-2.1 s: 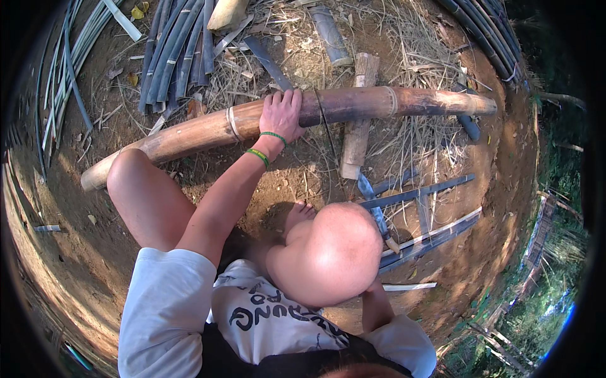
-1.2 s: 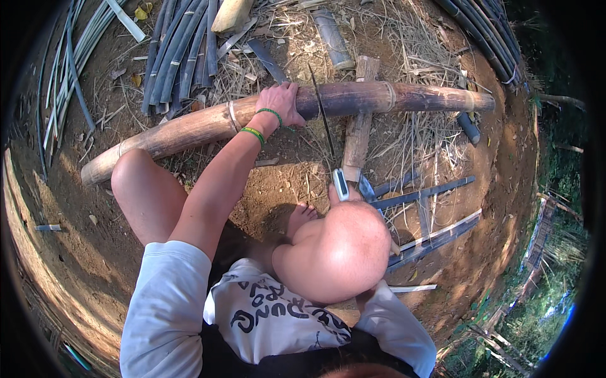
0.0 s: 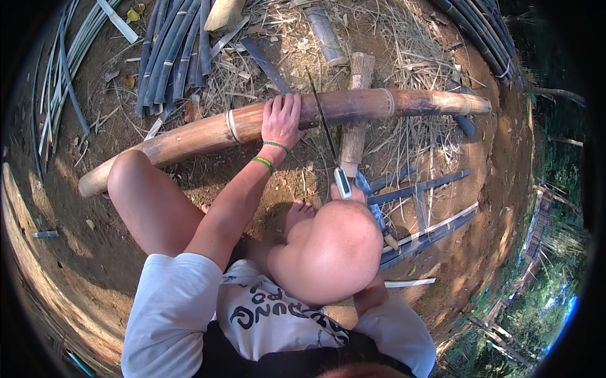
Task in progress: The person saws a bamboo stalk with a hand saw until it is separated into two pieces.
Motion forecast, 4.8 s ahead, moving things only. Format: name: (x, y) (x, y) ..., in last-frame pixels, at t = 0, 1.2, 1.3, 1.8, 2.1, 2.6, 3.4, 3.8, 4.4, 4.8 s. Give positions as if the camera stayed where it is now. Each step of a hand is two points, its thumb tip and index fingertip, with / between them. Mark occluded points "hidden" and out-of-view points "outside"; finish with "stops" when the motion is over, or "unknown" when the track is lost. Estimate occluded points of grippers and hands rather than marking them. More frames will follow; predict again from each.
hand saw with black and white handle: (336, 163) (326, 151) (315, 118) (314, 98) (318, 135) (318, 109) (313, 135) (306, 92) (315, 95) (314, 91)
thick brown bamboo stalk: (290, 113) (292, 96) (289, 90) (290, 91) (287, 89) (294, 86) (288, 83) stops
left hand: (299, 131)/(297, 94) (296, 118)/(289, 80) (288, 111)/(281, 76) (293, 108)/(287, 76) (289, 110)/(281, 79) (296, 107)/(287, 75) (288, 105)/(277, 74) (289, 103)/(284, 64) (294, 99)/(288, 65) (295, 101)/(286, 67)
right hand: (333, 188)/(337, 196) (323, 173)/(327, 178) (311, 140)/(316, 147) (307, 121)/(314, 132) (316, 155)/(320, 163) (315, 128)/(319, 138) (314, 156)/(316, 163) (302, 111)/(306, 121) (313, 119)/(315, 132) (310, 114)/(315, 123)

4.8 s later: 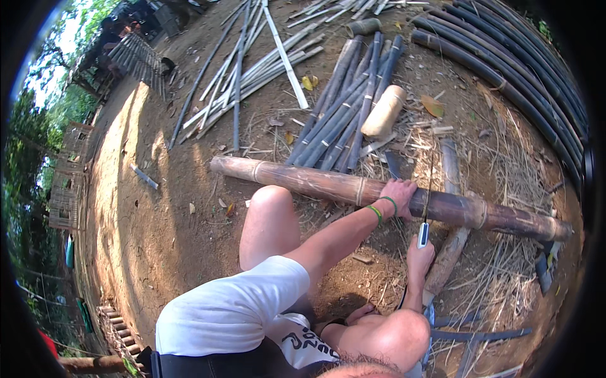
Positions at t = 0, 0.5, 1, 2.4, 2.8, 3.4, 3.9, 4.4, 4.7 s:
hand saw with black and white handle: (425, 217) (423, 221) (420, 221) (434, 228) (414, 277) (408, 292) (404, 303) (405, 304) (407, 298)
thick brown bamboo stalk: (407, 200) (406, 203) (406, 203) (401, 199) (400, 217) (399, 229) (399, 231) (400, 227) (402, 221)
left hand: (408, 221)/(410, 189) (406, 223)/(411, 187) (404, 225)/(410, 185) (405, 220)/(408, 183) (397, 234)/(406, 197) (396, 244)/(407, 214) (396, 245)/(406, 215) (398, 244)/(408, 213) (402, 240)/(409, 206)
right hand: (415, 236)/(416, 246) (411, 236)/(415, 244) (410, 237)/(409, 241) (423, 241)/(423, 244) (406, 290)/(405, 291) (399, 303)/(400, 304) (394, 314)/(395, 315) (373, 302)/(374, 304) (400, 312)/(401, 317)

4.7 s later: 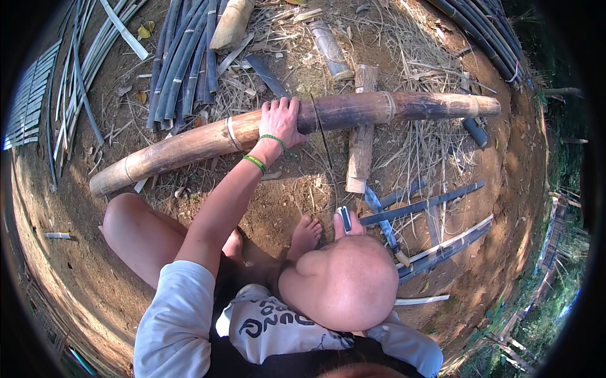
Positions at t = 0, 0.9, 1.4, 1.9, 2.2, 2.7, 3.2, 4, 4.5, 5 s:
hand saw with black and white handle: (338, 196) (330, 164) (330, 142) (329, 134) (335, 192) (335, 188) (331, 171) (331, 182) (334, 179) (330, 177)
thick brown bamboo stalk: (294, 118) (291, 111) (299, 109) (301, 109) (291, 109) stops
left hand: (302, 138)/(295, 100) (298, 129)/(289, 96) (306, 129)/(297, 96) (308, 128)/(299, 96) (300, 128)/(290, 96) stops
right hand: (340, 213)/(343, 216) (325, 177)/(330, 185) (325, 155)/(329, 165) (325, 147)/(330, 157) (334, 204)/(325, 211) (333, 195)/(331, 204) (327, 184)/(330, 192) (323, 196)/(329, 206) (326, 174)/(330, 183) (322, 189)/(328, 196)

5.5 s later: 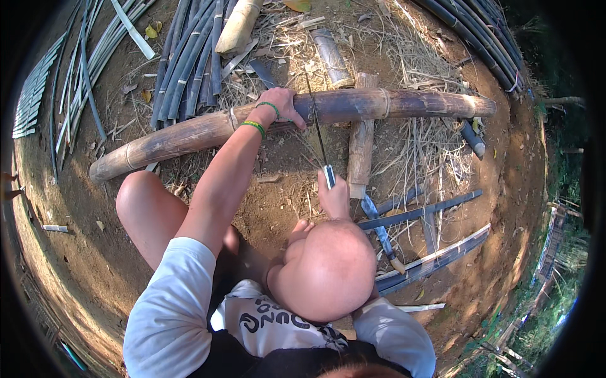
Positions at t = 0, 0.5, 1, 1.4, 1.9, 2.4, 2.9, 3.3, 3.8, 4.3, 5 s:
hand saw with black and white handle: (326, 162) (324, 142) (354, 188) (338, 188) (336, 182) (325, 176) (324, 181) (325, 196) (324, 186) (318, 138) (325, 188)
thick brown bamboo stalk: (294, 111) (297, 110) (295, 115) (294, 104) (293, 107) (288, 110) (285, 111) stops
left hand: (301, 127)/(292, 98) (302, 132)/(292, 96) (298, 136)/(290, 101) (288, 125)/(289, 84) (289, 125)/(288, 89) (293, 130)/(287, 92) (292, 128)/(285, 95) (291, 129)/(287, 97) (287, 131)/(282, 95) (293, 127)/(288, 95) (292, 128)/(285, 96)
right hand: (317, 176)/(325, 185) (317, 156)/(324, 168) (344, 203)/(345, 207) (329, 206)/(332, 208) (328, 198)/(332, 203) (318, 191)/(323, 195) (316, 193)/(323, 201) (318, 208)/(324, 217) (314, 204)/(321, 214) (315, 172)/(321, 182) (312, 171)/(318, 180)

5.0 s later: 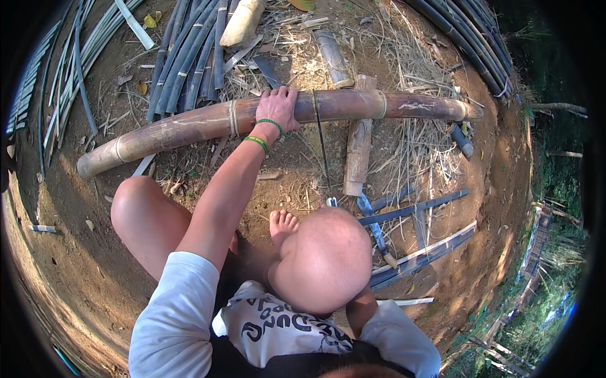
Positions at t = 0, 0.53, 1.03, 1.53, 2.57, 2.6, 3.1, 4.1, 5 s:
hand saw with black and white handle: (329, 187) (331, 176) (322, 126) (321, 124) (328, 161) (330, 164) (333, 184) (353, 178) (344, 159)
thick brown bamboo stalk: (288, 108) (295, 106) (291, 104) (295, 106) (292, 133) (294, 134) (297, 144) (303, 110) (302, 109)
left hand: (297, 126)/(292, 94) (300, 125)/(293, 92) (295, 124)/(290, 89) (300, 123)/(295, 87) (290, 150)/(296, 123) (290, 152)/(296, 126) (291, 164)/(289, 130) (300, 129)/(297, 94) (304, 130)/(300, 96)
right hand: (316, 170)/(321, 178) (320, 181)/(324, 194) (312, 145)/(317, 159) (312, 137)/(317, 152) (319, 182)/(324, 190) (319, 185)/(324, 193) (321, 204)/(326, 209) (339, 191)/(340, 197) (331, 173)/(336, 182)

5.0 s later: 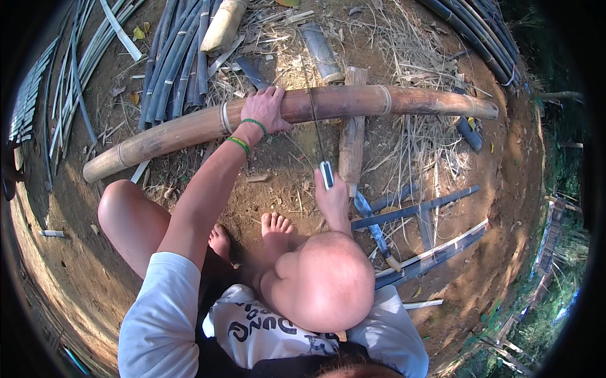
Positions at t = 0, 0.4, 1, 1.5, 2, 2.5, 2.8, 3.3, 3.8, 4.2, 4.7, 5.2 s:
hand saw with black and white handle: (323, 158) (327, 170) (302, 111) (310, 161) (404, 206) (389, 196) stops
thick brown bamboo stalk: (284, 108) (286, 106) (276, 105) (279, 111) (279, 116) (283, 125) (282, 126) (204, 142) (204, 143) (196, 139) (200, 131) (197, 130)
cut length of brown bamboo: hidden hidden hidden hidden hidden hidden hidden (403, 137) (400, 135) (401, 120) (399, 98) (400, 96)
left hand: (288, 129)/(280, 94) (291, 128)/(281, 94) (282, 125)/(273, 91) (281, 131)/(276, 94) (279, 135)/(274, 98) (278, 141)/(276, 107) (279, 144)/(277, 109) (282, 151)/(281, 114) (283, 151)/(278, 115) (276, 138)/(273, 103) (278, 120)/(271, 85) (275, 116)/(263, 81)
right hand: (316, 172)/(324, 182) (319, 183)/(326, 194) (300, 123)/(307, 137) (305, 178)/(311, 190) (390, 205)/(390, 211) (329, 134)/(347, 113) (323, 116)/(334, 100) (328, 116)/(342, 120) (318, 126)/(328, 118) (321, 106)/(328, 99) (305, 81)/(317, 88) (309, 87)/(319, 85)

